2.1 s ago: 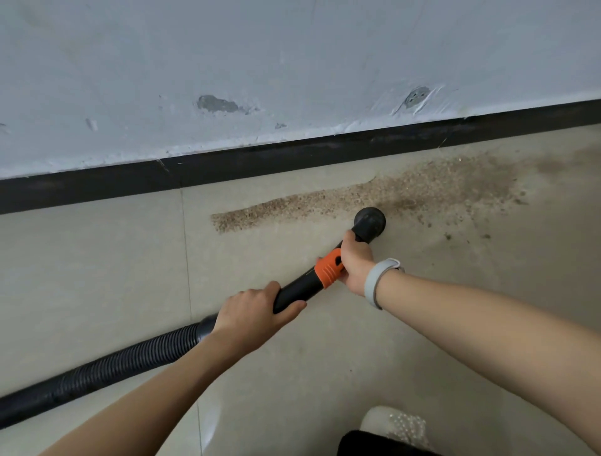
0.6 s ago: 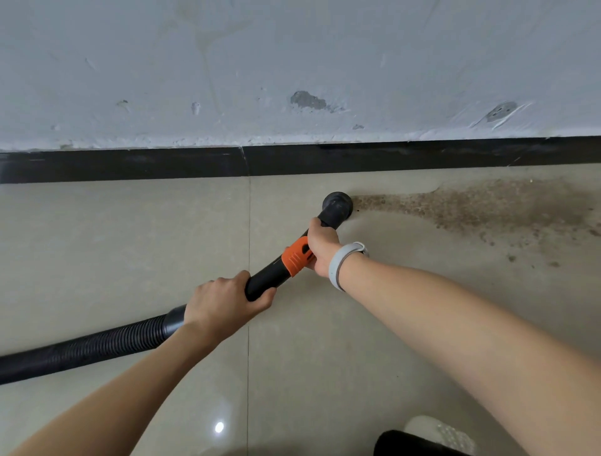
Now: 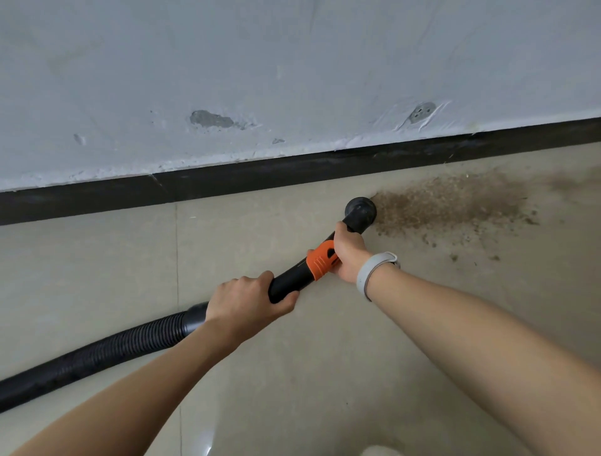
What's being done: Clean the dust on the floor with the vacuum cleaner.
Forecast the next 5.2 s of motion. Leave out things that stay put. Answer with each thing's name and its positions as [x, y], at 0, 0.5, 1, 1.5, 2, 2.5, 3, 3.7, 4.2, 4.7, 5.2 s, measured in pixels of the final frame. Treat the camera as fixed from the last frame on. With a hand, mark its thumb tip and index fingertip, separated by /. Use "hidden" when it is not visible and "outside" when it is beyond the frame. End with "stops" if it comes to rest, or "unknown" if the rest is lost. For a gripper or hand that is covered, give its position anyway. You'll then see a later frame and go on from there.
black vacuum hose with orange collar and round brush nozzle: [321, 260] [348, 260] [246, 276] [214, 281] [310, 257] [246, 338] [207, 383] [248, 355] [163, 430] [243, 433] [186, 349]
left hand: [293, 288]/[265, 290] [324, 289]/[295, 291] [224, 317]/[196, 326] [187, 321]/[156, 328] [284, 291]/[254, 290] [231, 364]/[202, 367] [189, 413]/[169, 415] [235, 376]/[200, 387] [157, 453]/outside outside/[181, 451] [182, 367]/[137, 394]
right hand: [332, 225]/[328, 239] [358, 227]/[355, 238] [256, 236]/[256, 249] [228, 238]/[225, 254] [317, 221]/[317, 233] [276, 280]/[265, 300] [255, 331]/[250, 338] [286, 301]/[276, 314] [222, 369]/[212, 380] [306, 394]/[288, 400] [219, 291]/[216, 307]

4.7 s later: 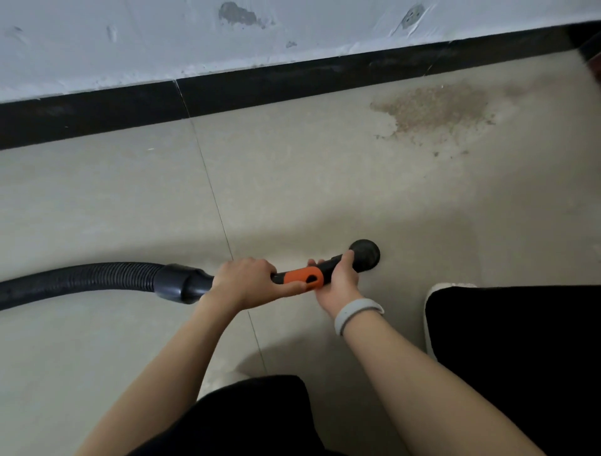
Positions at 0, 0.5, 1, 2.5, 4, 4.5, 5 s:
black vacuum hose with orange collar and round brush nozzle: [302, 277] [246, 224] [367, 179] [443, 213] [419, 283] [421, 310] [365, 347]
left hand: [309, 288]/[261, 291] [254, 228]/[216, 257] [394, 173]/[342, 205] [459, 209]/[429, 209] [440, 280]/[403, 273] [439, 303]/[404, 300] [376, 334]/[349, 332]
right hand: [343, 249]/[327, 259] [262, 180]/[259, 196] [380, 151]/[372, 167] [446, 178]/[450, 191] [455, 207]/[430, 192] [443, 208]/[414, 197] [414, 219]/[386, 208]

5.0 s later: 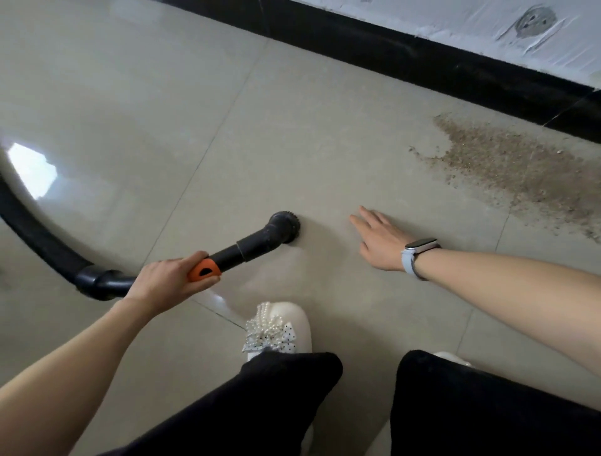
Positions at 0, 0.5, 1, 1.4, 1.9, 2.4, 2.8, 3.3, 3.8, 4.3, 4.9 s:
black vacuum hose with orange collar and round brush nozzle: [204, 271] [178, 333] [237, 270] [340, 218] [346, 192] [347, 169] [386, 189] [484, 228] [498, 224] [390, 164] [423, 186]
left hand: [219, 271]/[209, 254] [194, 331]/[185, 306] [252, 273]/[247, 251] [354, 224]/[339, 208] [348, 205]/[324, 195] [340, 178]/[316, 195] [379, 199]/[354, 210] [473, 236]/[438, 235] [452, 236]/[422, 226] [363, 189]/[343, 205] [393, 203]/[371, 217]
right hand: [363, 240]/[351, 212] [313, 270]/[288, 245] [364, 223]/[357, 205] [402, 207]/[396, 223] [386, 157]/[388, 168] [357, 137]/[362, 154] [410, 165]/[406, 179] [504, 208]/[489, 217] [524, 201]/[506, 210] [392, 136]/[397, 146] [434, 160]/[426, 174]

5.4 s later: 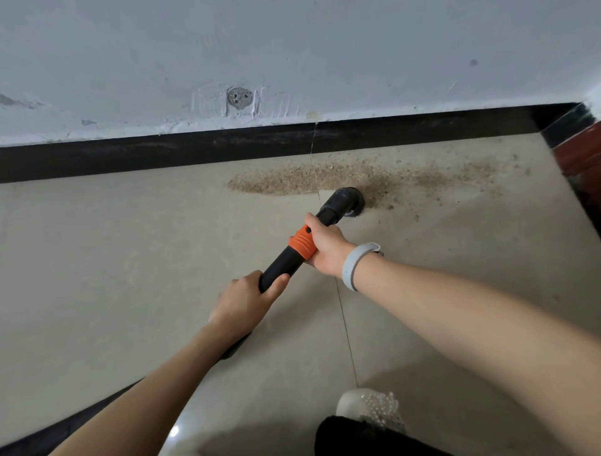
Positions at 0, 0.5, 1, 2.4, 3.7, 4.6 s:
black vacuum hose with orange collar and round brush nozzle: [303, 243] [327, 227] [203, 235] [281, 222] [226, 218] [187, 227]
left hand: [283, 273]/[265, 293] [308, 254]/[288, 271] [191, 274]/[187, 301] [269, 253]/[260, 276] [220, 254]/[215, 280] [181, 264]/[188, 292]
right hand: [304, 217]/[303, 229] [327, 203]/[326, 213] [190, 207]/[205, 217] [279, 196]/[285, 211] [218, 191]/[228, 202] [173, 202]/[190, 213]

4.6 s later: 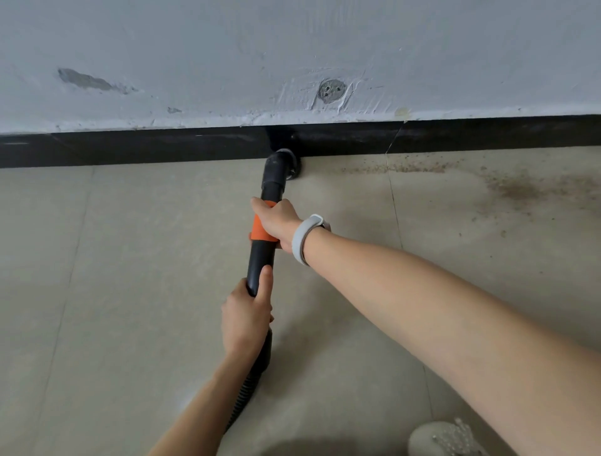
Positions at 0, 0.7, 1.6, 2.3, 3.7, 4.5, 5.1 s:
black vacuum hose with orange collar and round brush nozzle: [264, 226] [300, 218] [349, 253] [349, 332] [410, 366] [447, 298] [459, 292]
left hand: [262, 266]/[265, 294] [295, 255]/[284, 278] [335, 292]/[316, 311] [342, 386]/[296, 386] [385, 385]/[351, 378] [428, 320]/[394, 311] [441, 316]/[409, 309]
right hand: [250, 198]/[262, 209] [295, 190]/[301, 201] [348, 225]/[346, 239] [360, 290]/[347, 305] [435, 334]/[415, 343] [464, 266]/[448, 278] [476, 261]/[464, 275]

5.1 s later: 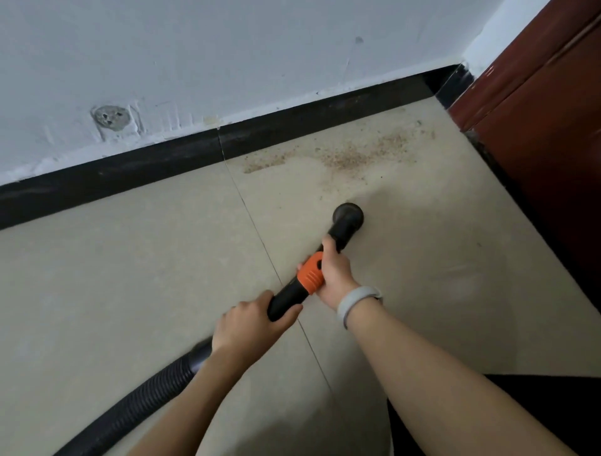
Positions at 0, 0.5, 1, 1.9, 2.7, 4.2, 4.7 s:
black vacuum hose with orange collar and round brush nozzle: [312, 273] [211, 236] [218, 216] [328, 173] [304, 189] [316, 196] [318, 220]
left hand: [298, 303]/[274, 307] [204, 268]/[183, 294] [206, 244]/[182, 255] [329, 195]/[309, 201] [309, 212]/[296, 237] [321, 213]/[314, 240] [321, 241]/[314, 268]
right hand: [321, 239]/[313, 255] [207, 195]/[207, 217] [223, 181]/[218, 201] [328, 143]/[318, 162] [296, 153]/[290, 174] [309, 167]/[306, 185] [308, 190]/[307, 209]

